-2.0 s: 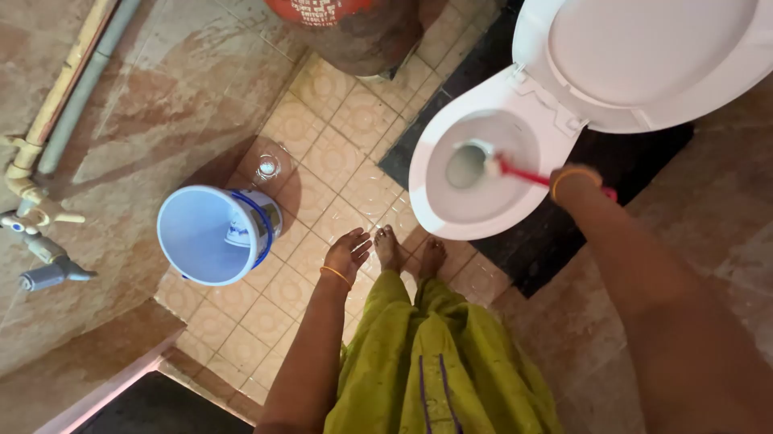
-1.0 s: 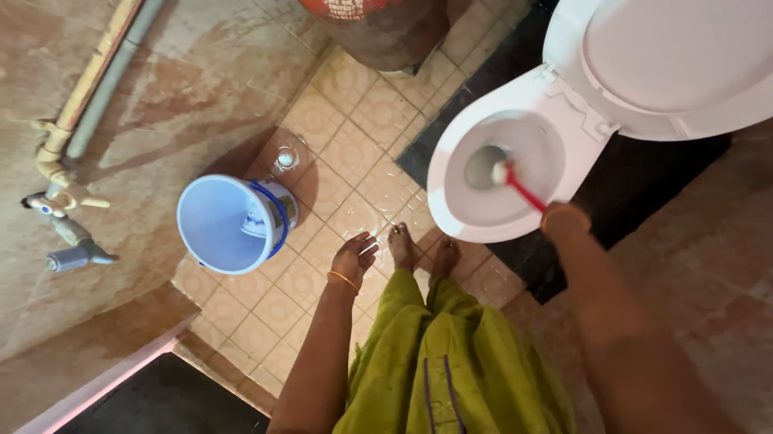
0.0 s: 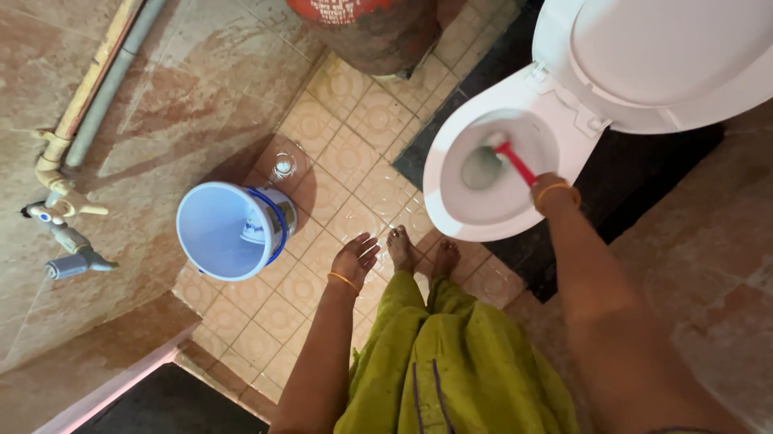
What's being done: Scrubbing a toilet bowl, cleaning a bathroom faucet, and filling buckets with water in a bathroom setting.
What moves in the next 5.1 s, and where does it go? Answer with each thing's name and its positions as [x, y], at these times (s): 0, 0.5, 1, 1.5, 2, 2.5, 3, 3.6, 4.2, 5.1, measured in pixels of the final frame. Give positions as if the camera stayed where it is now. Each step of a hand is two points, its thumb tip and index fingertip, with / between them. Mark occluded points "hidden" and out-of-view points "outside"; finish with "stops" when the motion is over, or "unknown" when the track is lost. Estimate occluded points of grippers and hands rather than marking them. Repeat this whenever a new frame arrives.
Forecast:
red toilet brush: [522, 168] [487, 195] [491, 200] [535, 183] [472, 259] [504, 186] [542, 197] [484, 269] [520, 191] [467, 181]
left hand: [357, 240]/[368, 234] [362, 238]/[373, 232] [358, 237]/[369, 230] [333, 247]/[344, 240] [327, 254]/[337, 245] [317, 258]/[328, 250] [312, 263]/[322, 256] [307, 278]/[317, 269] [320, 264]/[331, 257] [334, 254]/[344, 251]
right hand: [530, 194]/[528, 189] [517, 223]/[515, 215] [497, 219]/[496, 223] [530, 186]/[528, 191] [478, 248]/[479, 244] [502, 181]/[502, 185] [549, 211]/[560, 218] [487, 275]/[490, 280] [528, 189]/[520, 178] [479, 210]/[483, 211]

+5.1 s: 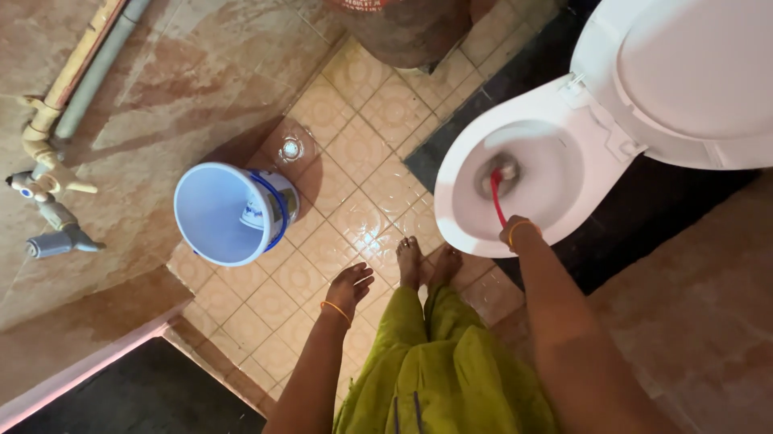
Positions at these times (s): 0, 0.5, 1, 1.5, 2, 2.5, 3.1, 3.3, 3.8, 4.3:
red toilet brush: [498, 203] [496, 194] [497, 194] [522, 183] [488, 191] [503, 199] [518, 187] [493, 199] [502, 230] [497, 255]
left hand: [355, 268]/[364, 264] [370, 261]/[377, 259] [388, 251]/[395, 248] [388, 250]/[394, 247] [396, 251]/[401, 248] [386, 253]/[393, 248] [384, 253]/[391, 249] [380, 256]/[387, 252] [359, 265]/[367, 257] [361, 269]/[370, 260]
right hand: [508, 235]/[512, 235] [514, 220]/[516, 225] [518, 221]/[519, 226] [531, 214]/[530, 207] [500, 211]/[501, 213] [517, 227]/[519, 231] [525, 225]/[526, 220] [500, 233]/[500, 229] [507, 249]/[513, 253] [502, 281]/[502, 279]

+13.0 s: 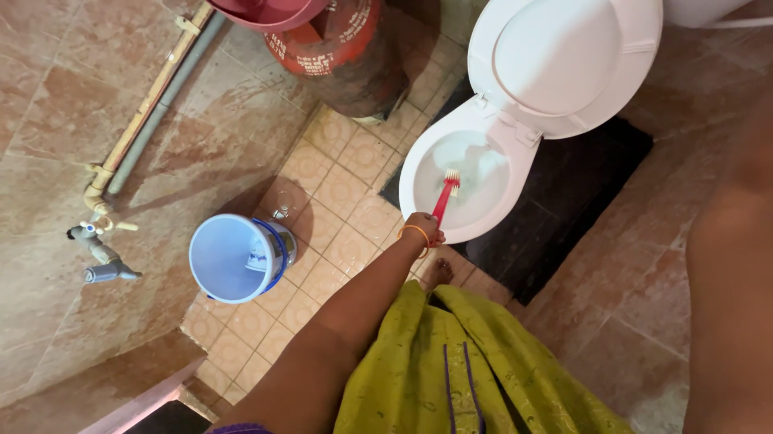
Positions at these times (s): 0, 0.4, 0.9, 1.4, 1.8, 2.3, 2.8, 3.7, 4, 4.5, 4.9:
red toilet brush: [443, 201] [442, 200] [436, 202] [426, 201] [390, 214] [305, 304] [225, 413] [184, 379] [195, 344] [212, 319] [226, 316]
blue tap knob: [97, 275] [97, 275] [97, 275] [97, 275] [97, 275] [97, 275] [97, 275] [97, 275] [73, 333] outside [4, 401]
left hand: [436, 215]/[439, 221] [435, 215]/[438, 220] [428, 216]/[432, 221] [416, 216]/[423, 221] [385, 231]/[395, 235] [308, 318]/[315, 314] [233, 425]/[240, 421] [190, 387]/[199, 384] [201, 341]/[206, 342] [213, 303]/[212, 301] [228, 301]/[229, 301]

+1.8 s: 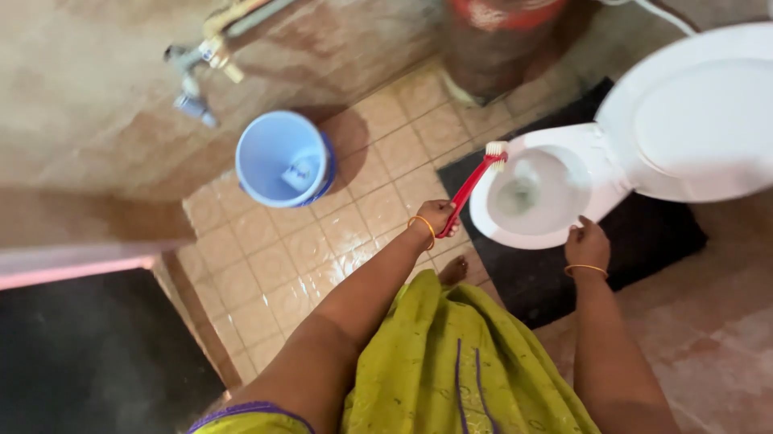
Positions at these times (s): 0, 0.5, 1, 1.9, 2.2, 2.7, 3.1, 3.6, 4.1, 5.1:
red toilet brush: [467, 188] [337, 234] [215, 297] [190, 248] [211, 221] [233, 206] [248, 209] [251, 206] [251, 217] [207, 226]
blue tap knob: [188, 106] [188, 106] [188, 106] [188, 106] [113, 155] [24, 181] [39, 189] outside stops
left hand: [454, 202]/[461, 210] [334, 247]/[342, 247] [219, 311]/[227, 310] [193, 258]/[201, 259] [217, 221]/[221, 224] [242, 191]/[241, 189] [256, 197]/[256, 197] [262, 205]/[263, 200] [264, 234]/[263, 235] [217, 247]/[224, 256]
right hand: [573, 225]/[580, 215] [419, 202]/[419, 194] [304, 211]/[295, 201] [253, 200]/[258, 187] [104, 163]/[127, 142] [103, 204]/[94, 191] [143, 192]/[135, 190] [241, 186]/[240, 187] [274, 171]/[277, 177] [275, 163]/[277, 167]

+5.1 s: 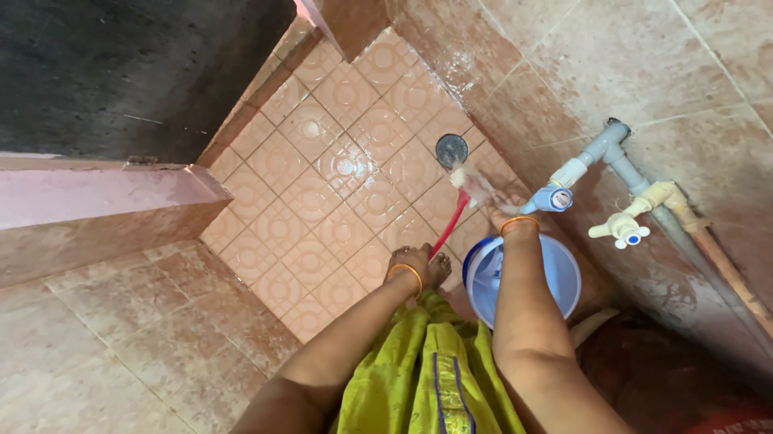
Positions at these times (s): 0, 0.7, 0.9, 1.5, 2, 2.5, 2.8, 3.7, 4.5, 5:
red toilet brush: [452, 222] [452, 218] [457, 220] [457, 198] [478, 192] [435, 204] [430, 204] [461, 182] [451, 190] [455, 187]
blue tap knob: [558, 199] [558, 199] [558, 199] [558, 199] [558, 199] [558, 199] [558, 199] [572, 181] [571, 169] [583, 151]
left hand: [447, 261]/[428, 256] [426, 270]/[429, 247] [451, 262]/[441, 262] [463, 217]/[463, 212] [472, 209]/[479, 205] [436, 240]/[426, 223] [435, 227]/[432, 218] [466, 185]/[472, 183] [462, 192]/[461, 191] [464, 190]/[463, 190]
right hand: [519, 194]/[510, 192] [527, 190]/[507, 184] [527, 189]/[512, 184] [498, 214]/[486, 211] [493, 215]/[484, 202] [477, 182]/[472, 177] [481, 176]/[473, 180] [530, 174]/[521, 162] [511, 158]/[526, 154] [512, 135]/[532, 141]

